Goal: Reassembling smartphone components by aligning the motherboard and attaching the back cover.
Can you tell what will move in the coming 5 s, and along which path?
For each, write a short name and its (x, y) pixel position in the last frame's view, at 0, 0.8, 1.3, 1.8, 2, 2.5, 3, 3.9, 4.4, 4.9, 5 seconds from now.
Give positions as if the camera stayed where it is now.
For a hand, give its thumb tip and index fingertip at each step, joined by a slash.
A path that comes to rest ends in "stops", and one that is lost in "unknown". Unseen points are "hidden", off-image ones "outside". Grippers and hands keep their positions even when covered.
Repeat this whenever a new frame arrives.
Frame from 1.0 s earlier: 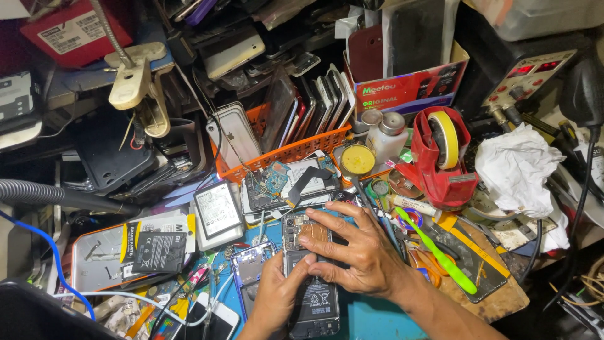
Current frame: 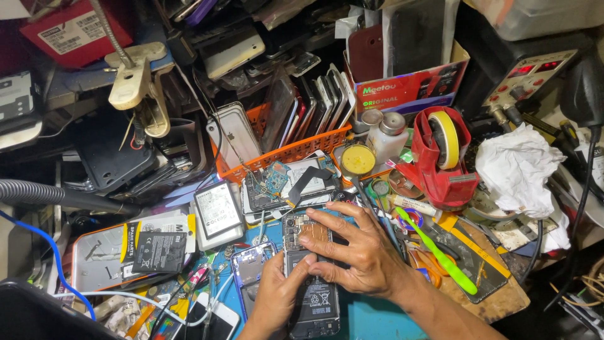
black smartphone without back cover: (311, 274) (310, 274) (310, 274) (300, 267) (298, 266) (299, 267) (301, 267) (311, 268) (313, 269) (319, 259) (319, 257)
left hand: (312, 254)/(318, 238) (310, 254)/(318, 238) (310, 254)/(317, 238) (300, 249)/(307, 236) (286, 242)/(314, 242) (264, 238)/(309, 232) (268, 236)/(314, 231) (297, 249)/(298, 226) (299, 253)/(296, 231) (288, 237)/(293, 241) (290, 238)/(299, 241)
right hand: (311, 268)/(303, 240) (311, 268)/(303, 240) (312, 267)/(302, 239) (316, 261)/(307, 223) (317, 260)/(307, 223) (314, 262)/(305, 225) (315, 261)/(306, 225) (309, 292)/(297, 231) (311, 290)/(296, 235) (327, 258)/(307, 232) (329, 252)/(306, 236)

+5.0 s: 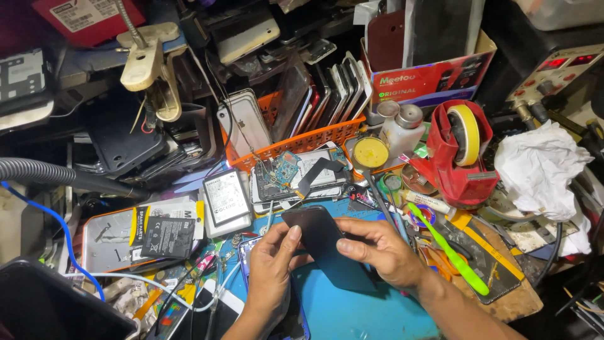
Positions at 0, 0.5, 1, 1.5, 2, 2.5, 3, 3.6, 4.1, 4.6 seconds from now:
black smartphone without back cover: (327, 249) (324, 253) (318, 257) (314, 265) stops
left hand: (298, 228)/(306, 232) (295, 229)/(303, 229) (290, 231)/(299, 221) (306, 243)/(283, 197) (309, 246)/(293, 214) (315, 252)/(299, 218) (298, 239)/(294, 214) (286, 232)/(301, 229) stops
right hand: (338, 245)/(314, 227) (338, 239)/(319, 231) (329, 259)/(315, 232) (335, 266)/(310, 245) (336, 269)/(313, 246) (336, 271)/(317, 249) (326, 269)/(315, 245) (328, 263)/(310, 252) stops

